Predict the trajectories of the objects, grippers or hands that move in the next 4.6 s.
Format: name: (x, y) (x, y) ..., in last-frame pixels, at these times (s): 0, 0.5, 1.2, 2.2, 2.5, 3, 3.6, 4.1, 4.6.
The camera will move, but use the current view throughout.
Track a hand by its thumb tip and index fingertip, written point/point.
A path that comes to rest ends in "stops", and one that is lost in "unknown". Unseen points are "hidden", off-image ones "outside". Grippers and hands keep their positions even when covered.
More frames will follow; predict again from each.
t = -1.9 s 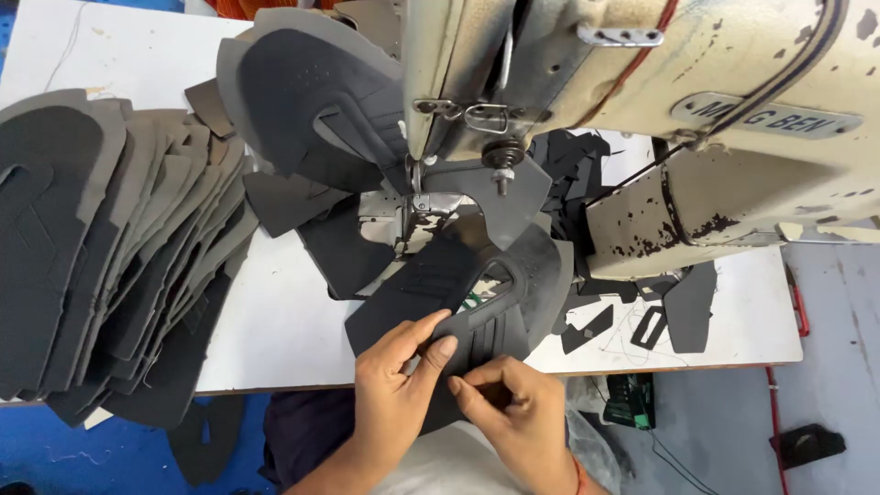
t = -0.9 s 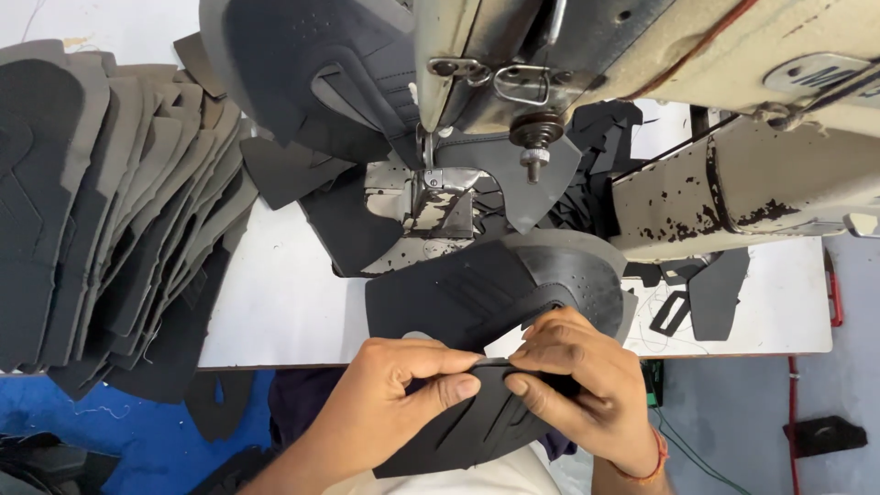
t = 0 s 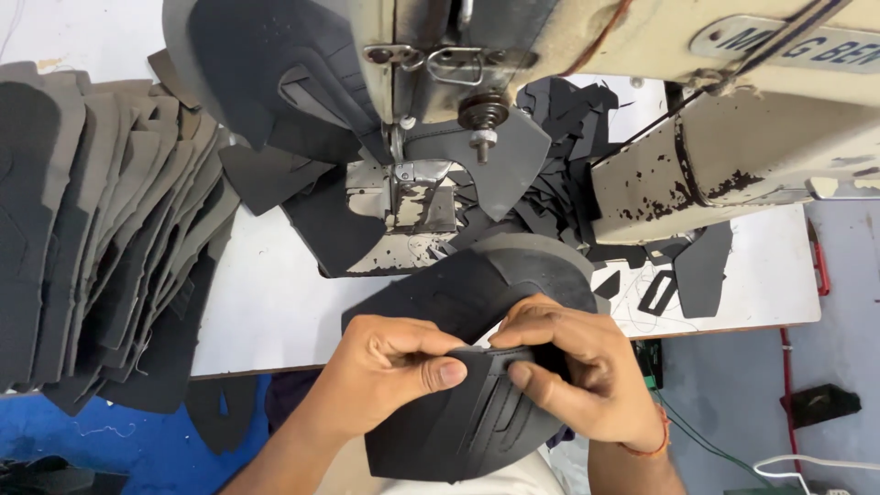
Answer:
black shoe upper with grey border: (474, 330) (484, 326) (392, 241) (417, 235) (416, 233) (417, 207) (409, 210) (377, 185) (382, 192)
left hand: (458, 370)/(472, 358) (466, 377)/(470, 359) (399, 177)/(401, 180) (402, 186)/(401, 179) (399, 188)/(397, 176) (399, 164)/(398, 158) (390, 194)/(377, 193) (395, 155)/(400, 127) (400, 159)/(388, 141)
right hand: (519, 371)/(502, 344) (490, 380)/(503, 364) (426, 204)/(423, 160) (834, 147)/(819, 164) (754, 199)/(806, 209) (419, 227)/(441, 202) (429, 223)/(436, 183) (435, 176)/(453, 179) (436, 178)/(454, 202)

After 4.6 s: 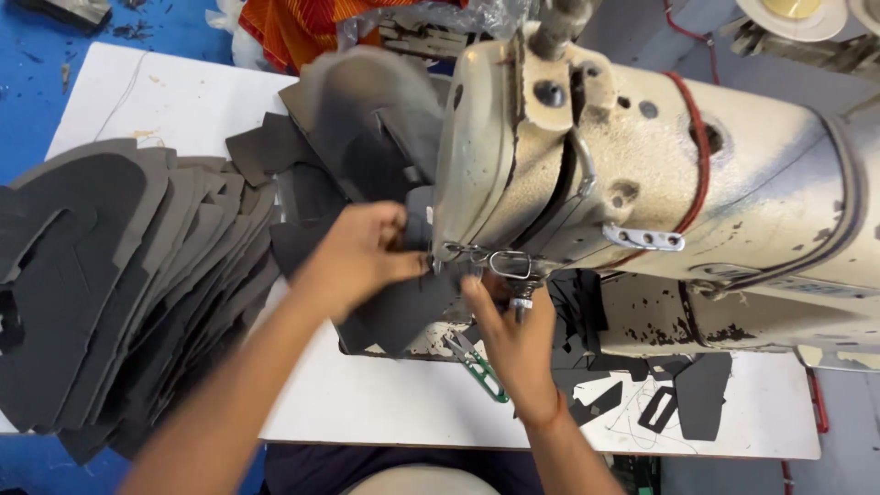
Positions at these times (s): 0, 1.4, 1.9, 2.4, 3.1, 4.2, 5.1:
black shoe upper with grey border: (369, 131) (295, 361) (274, 473) (261, 340) (242, 162) stops
black shoe upper with grey border: (413, 296) (381, 293) (381, 293) (381, 293) (387, 360) (383, 340) (326, 284)
green-handled thread snips: (478, 368) (496, 384) (381, 388) (469, 349) hidden hidden hidden
left hand: (432, 270)/(423, 252) (343, 337)/(333, 319) (305, 417)/(283, 403) unknown
right hand: (463, 285)/(477, 307) (493, 386)/(495, 375) (381, 389)/(397, 396) (466, 359)/(484, 348) (461, 321)/(454, 289) (458, 316)/(454, 302) (450, 298)/(456, 278)

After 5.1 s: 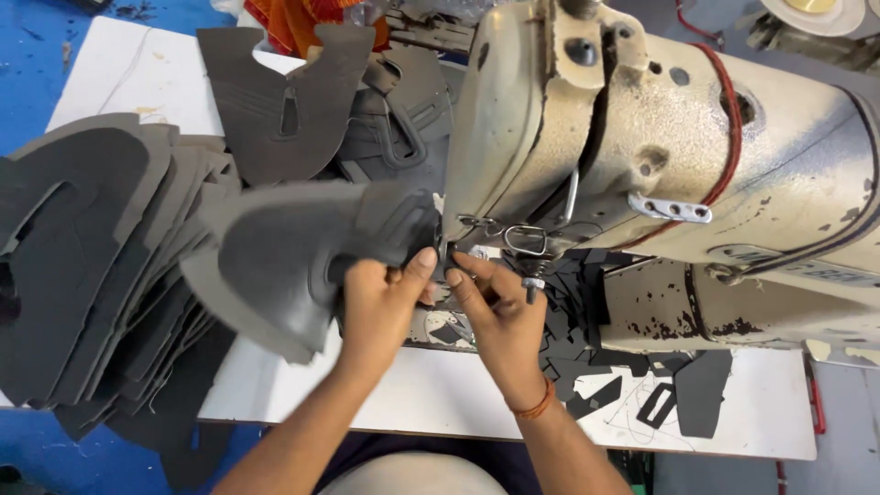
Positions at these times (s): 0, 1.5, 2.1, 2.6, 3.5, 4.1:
black shoe upper with grey border: (323, 261) (344, 212) (376, 176) (359, 187) stops
black shoe upper with grey border: (69, 234) (69, 234) (69, 234) (52, 263) (384, 334) (409, 406)
green-handled thread snips: hidden (491, 357) (491, 357) (488, 353) (509, 374) (509, 374)
left hand: (428, 258)/(428, 287) (405, 239)/(401, 246) (338, 196)/(338, 186) (175, 274)/(115, 240) (397, 463)/(393, 402) (365, 462)/(372, 439)
right hand: (450, 279)/(456, 260) (761, 316)/(825, 332) (607, 361)/(638, 358) (502, 379)/(508, 367) (430, 417)/(424, 375) (575, 334)/(574, 327)

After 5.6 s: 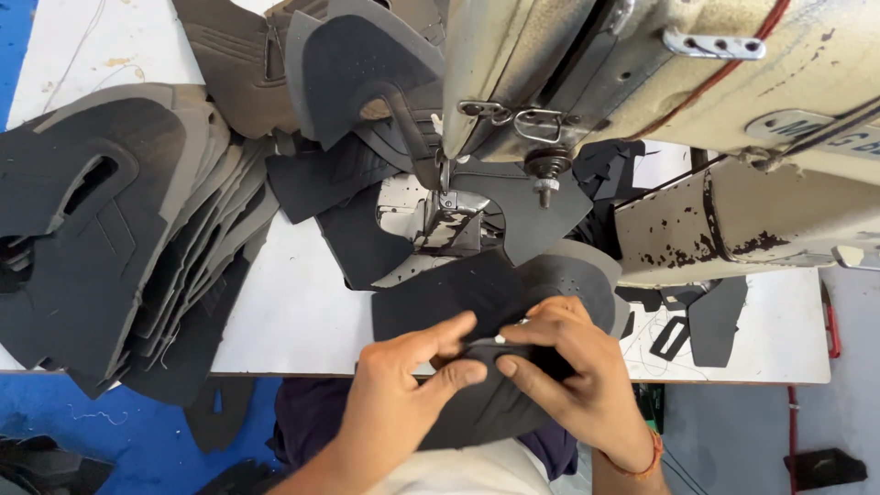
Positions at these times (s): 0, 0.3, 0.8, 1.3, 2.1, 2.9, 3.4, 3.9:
black shoe upper with grey border: (495, 330) (491, 332) (514, 331) (522, 334) (440, 236) (455, 239) (462, 232) (447, 236)
left hand: (477, 363)/(467, 318) (477, 383)/(484, 356) (490, 415)/(496, 375) (507, 373)/(506, 360) (442, 189)/(444, 188) (445, 200)/(444, 194) (444, 199)/(440, 191) (441, 197)/(433, 194)
right hand: (500, 364)/(509, 339) (510, 375)/(519, 360) (515, 406)/(532, 386) (520, 382)/(531, 360) (477, 216)/(472, 182) (601, 242)/(606, 217) (677, 287)/(685, 278) (451, 253)/(474, 232)

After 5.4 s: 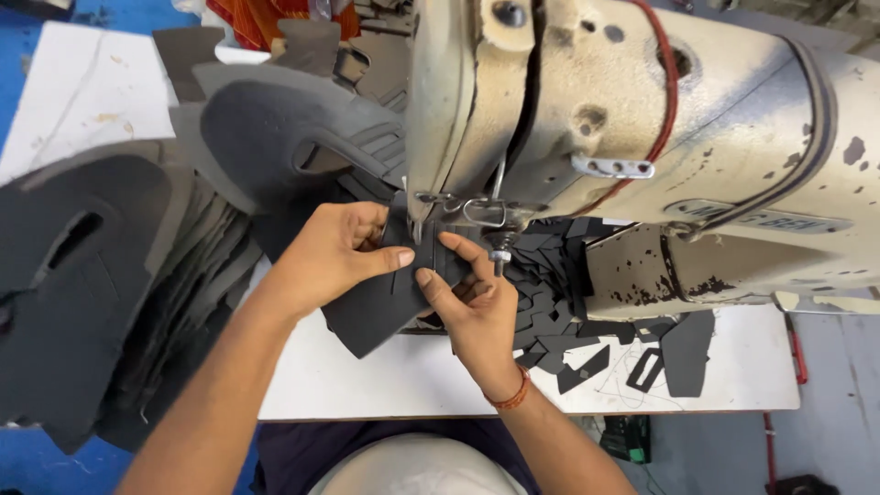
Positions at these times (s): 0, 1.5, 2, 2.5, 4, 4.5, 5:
black shoe upper with grey border: (305, 151) (305, 151) (305, 151) (216, 277) (239, 85) stops
black shoe upper with grey border: (399, 282) (407, 242) (395, 226) (414, 228) (365, 279) (385, 305) (379, 311)
left hand: (407, 253)/(410, 236) (405, 223)/(403, 222) (403, 208)/(403, 206) (334, 213)/(340, 210) (405, 247)/(384, 217) (423, 233)/(417, 240) (411, 240)/(403, 255)
right hand: (425, 276)/(444, 239) (426, 287)/(451, 240) (425, 274)/(451, 223) (463, 356)/(475, 326) unknown

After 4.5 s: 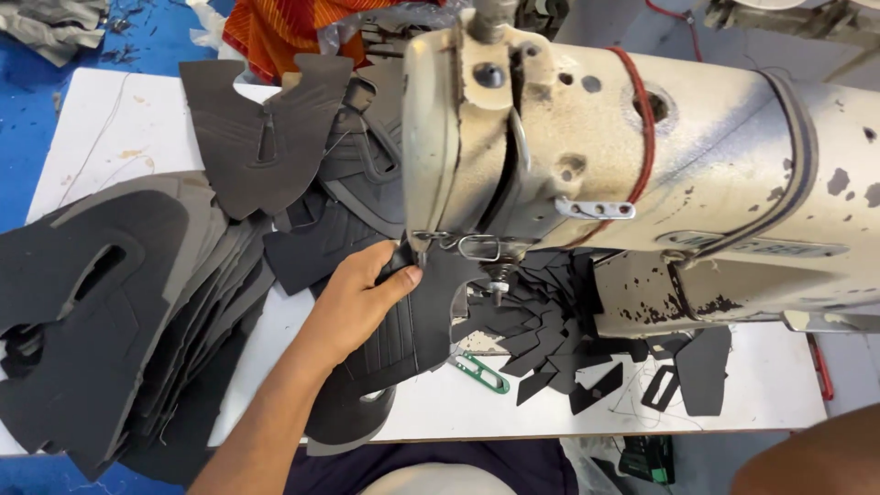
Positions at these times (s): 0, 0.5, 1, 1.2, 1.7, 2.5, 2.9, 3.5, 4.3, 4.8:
black shoe upper with grey border: (385, 337) (380, 343) (367, 343) (367, 335) (367, 319) (338, 309) (312, 261) (334, 208) (343, 197) (337, 213)
left hand: (420, 269)/(414, 274) (409, 275)/(402, 288) (406, 287)/(408, 279) (404, 269)/(411, 260) (398, 276)/(392, 253) (448, 348)/(437, 336) (394, 265)/(399, 294) (403, 239)/(404, 250) (409, 231)/(414, 233) (402, 248)/(404, 258)

